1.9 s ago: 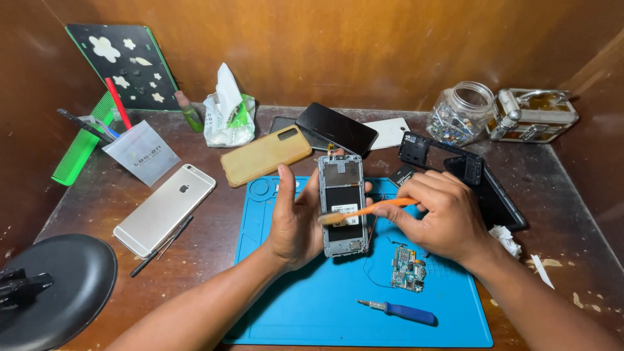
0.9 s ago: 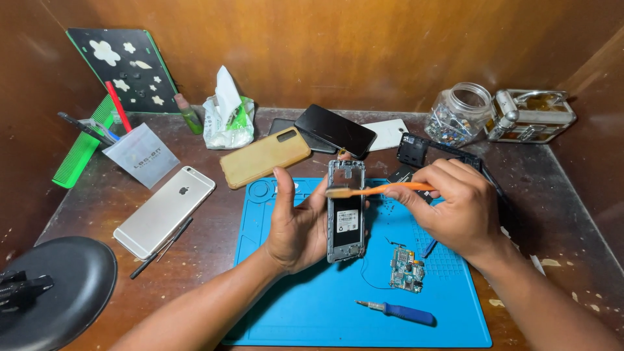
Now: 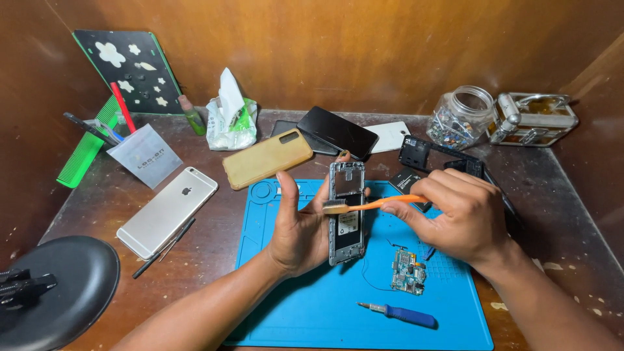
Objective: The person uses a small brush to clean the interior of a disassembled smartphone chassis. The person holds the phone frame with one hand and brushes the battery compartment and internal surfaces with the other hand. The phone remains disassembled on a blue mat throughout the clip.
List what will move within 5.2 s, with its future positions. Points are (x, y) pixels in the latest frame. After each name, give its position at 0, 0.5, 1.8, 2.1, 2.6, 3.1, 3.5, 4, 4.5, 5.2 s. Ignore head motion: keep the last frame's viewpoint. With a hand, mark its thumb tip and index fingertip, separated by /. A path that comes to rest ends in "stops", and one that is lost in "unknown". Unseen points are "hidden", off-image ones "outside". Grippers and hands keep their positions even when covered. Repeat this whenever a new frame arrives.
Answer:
orange toothbrush: (382, 203) (388, 186) (395, 194) (396, 192) (390, 205) (391, 202) (391, 206) (396, 197) (390, 202) (382, 209)
left hand: (279, 180)/(350, 165) (280, 176)/(349, 154) (349, 249)/(360, 193) (347, 244)/(361, 187) (343, 245)/(361, 186) (346, 246)/(355, 183) (346, 243)/(349, 177) (349, 244)/(356, 182) (350, 242)/(365, 205) (347, 244)/(349, 177)
right hand: (388, 199)/(416, 203) (393, 190)/(425, 194) (402, 194)/(434, 196) (403, 192)/(439, 197) (393, 209)/(427, 209) (394, 204)/(431, 210) (394, 206)/(432, 212) (402, 199)/(439, 202) (396, 209)/(426, 203) (390, 216)/(415, 205)

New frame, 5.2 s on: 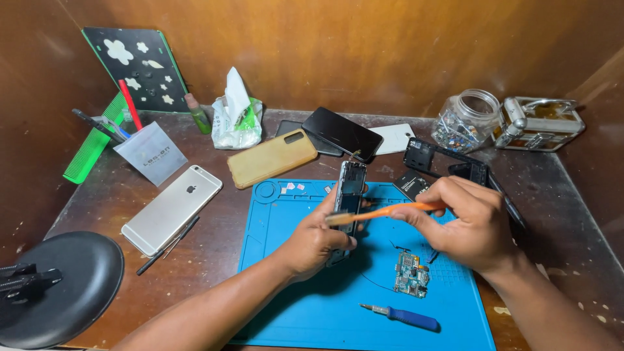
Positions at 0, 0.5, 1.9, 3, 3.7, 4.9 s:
orange toothbrush: (387, 211) (398, 191) (405, 180) (415, 170) (423, 161) (413, 192)
left hand: (351, 244)/(354, 178) (352, 245)/(362, 186) (354, 205)/(352, 166) (334, 191)/(348, 172) (330, 188)/(347, 172) (323, 180)/(341, 169)
right hand: (395, 217)/(420, 207) (405, 198)/(444, 201) (413, 182)/(438, 186) (424, 171)/(437, 177) (431, 161)/(447, 171) (418, 191)/(434, 197)

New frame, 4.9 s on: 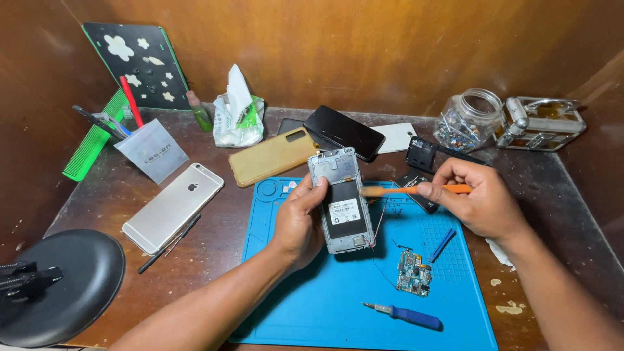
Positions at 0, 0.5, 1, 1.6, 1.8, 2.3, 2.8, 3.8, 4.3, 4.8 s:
gray smartphone chassis: (341, 201) (339, 199) (341, 199) (343, 202) (341, 202) (340, 200) (334, 194) (333, 186) (334, 186) (340, 189)
orange toothbrush: (416, 190) (417, 213) (416, 207) (425, 176) (419, 198) (418, 204) (416, 216) (422, 193) (420, 185) (424, 230)
left hand: (326, 178)/(344, 167) (322, 176)/(336, 160) (324, 177)/(340, 163) (327, 179)/(341, 163) (326, 179)/(341, 164) (323, 177)/(338, 161) (328, 177)/(335, 162) (321, 174)/(325, 155) (329, 183)/(328, 160) (336, 195)/(335, 173)
right hand: (421, 190)/(437, 195) (421, 215)/(438, 210) (419, 211)/(440, 204) (428, 176)/(450, 181) (421, 202)/(443, 196) (423, 209)/(447, 204) (420, 220)/(439, 214) (424, 195)/(443, 194) (440, 189)/(444, 192) (448, 240)/(442, 226)

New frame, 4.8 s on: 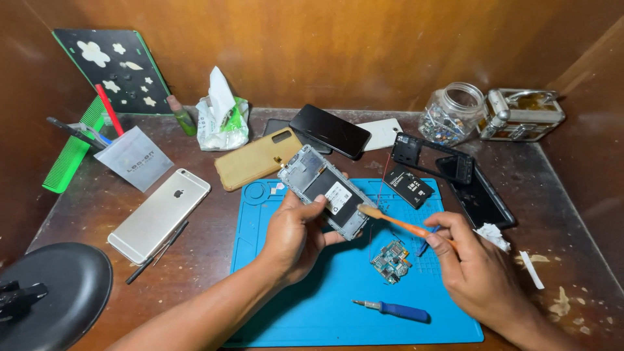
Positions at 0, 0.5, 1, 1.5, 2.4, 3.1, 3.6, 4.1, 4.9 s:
gray smartphone chassis: (327, 192) (313, 208) (324, 219) (321, 224) stops
orange toothbrush: (410, 228) (394, 255) (401, 267) (405, 255) (400, 267) (396, 262) stops
left hand: (323, 199)/(322, 176) (305, 211)/(309, 200) (314, 222)/(318, 205) (309, 227)/(317, 211) (306, 226)/(314, 210) (308, 228)/(314, 210) stops
right hand: (434, 237)/(428, 224) (424, 275)/(408, 251) (436, 280)/(410, 264) (437, 271)/(418, 254) (433, 280)/(412, 262) (430, 274)/(412, 257) stops

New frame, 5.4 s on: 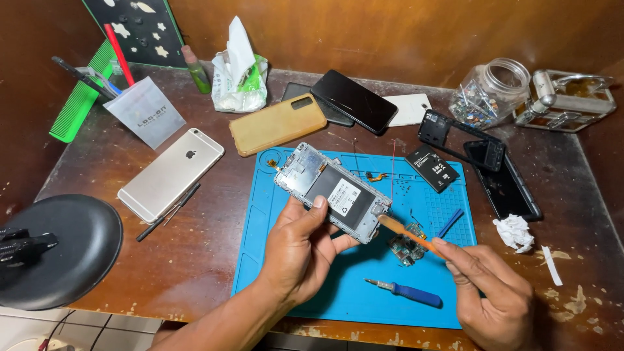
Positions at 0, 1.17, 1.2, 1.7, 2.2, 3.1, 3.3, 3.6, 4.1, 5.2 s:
gray smartphone chassis: (332, 192) (332, 192) (332, 192) (338, 192) (352, 199) (345, 200) (351, 202) (353, 207) (347, 201) (350, 201)
orange toothbrush: (424, 243) (416, 249) (411, 257) (410, 248) (399, 254) (403, 257) (402, 254) (393, 242) (396, 238) (383, 238)
left hand: (324, 201)/(329, 177) (323, 200)/(329, 178) (323, 201)/(329, 178) (323, 200)/(335, 176) (295, 189)/(355, 174) (283, 186)/(350, 167) (287, 189)/(355, 169) (294, 190)/(363, 179) (271, 185)/(354, 176) (263, 192)/(358, 175)
right hand: (451, 259)/(440, 241) (441, 269)/(427, 248) (438, 272)/(422, 252) (439, 265)/(426, 245) (438, 261)/(407, 250) (456, 257)/(410, 249) (457, 254)/(409, 247) (449, 245)/(400, 233) (463, 246)/(403, 228) (446, 266)/(388, 233)

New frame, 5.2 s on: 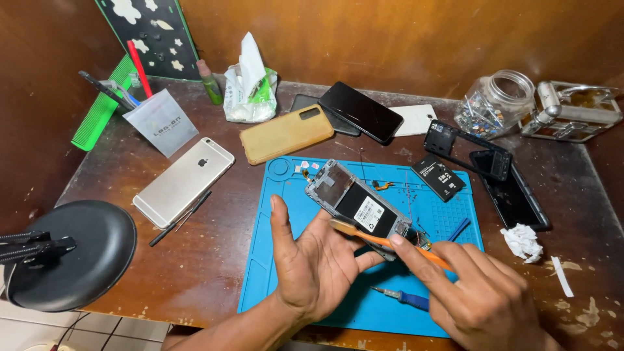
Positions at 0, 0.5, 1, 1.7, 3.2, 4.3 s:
gray smartphone chassis: (358, 208) (346, 202) (342, 204) (352, 215) (333, 205) (347, 214)
orange toothbrush: (391, 245) (384, 253) (407, 265) (425, 224) (423, 216) (412, 215)
left hand: (274, 199)/(365, 183) (261, 198)/(344, 173) (285, 193)/(330, 172) (358, 233)/(344, 199) (341, 223)/(324, 193) (354, 231)/(341, 197)
right hand: (454, 272)/(396, 239) (447, 265)/(393, 246) (460, 272)/(410, 253) (452, 252)/(437, 228) (446, 236)/(430, 215) (434, 234)/(418, 215)

